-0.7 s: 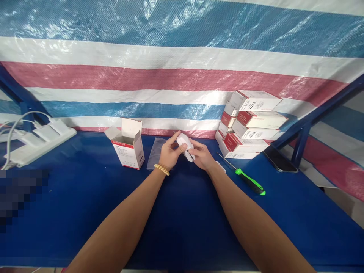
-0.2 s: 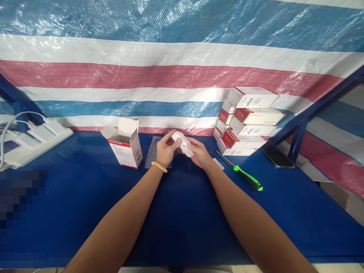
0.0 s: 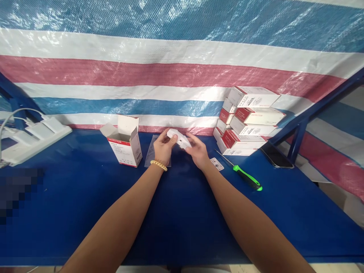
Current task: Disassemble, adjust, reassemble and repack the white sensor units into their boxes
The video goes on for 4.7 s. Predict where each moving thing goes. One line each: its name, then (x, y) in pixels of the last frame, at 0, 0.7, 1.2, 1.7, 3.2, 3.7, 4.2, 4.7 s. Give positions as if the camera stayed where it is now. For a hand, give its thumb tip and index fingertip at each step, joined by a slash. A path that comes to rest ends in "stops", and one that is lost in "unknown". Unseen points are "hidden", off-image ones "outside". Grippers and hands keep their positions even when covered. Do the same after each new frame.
white sensor unit: (179, 139) (181, 137) (182, 145) (170, 143) (179, 148) (181, 148) (183, 149) (187, 147)
left hand: (177, 134)/(171, 128) (177, 134)/(167, 129) (186, 142)/(181, 139) (175, 140)/(169, 139) (181, 141)/(180, 144) (181, 142)/(182, 145) (182, 142)/(182, 145) (185, 157)/(184, 140)
right hand: (184, 147)/(184, 134) (186, 143)/(188, 138) (187, 152)/(188, 150) (209, 154)/(208, 151) (194, 152)/(191, 154) (194, 152)/(193, 154) (193, 155)/(189, 140) (200, 150)/(195, 143)

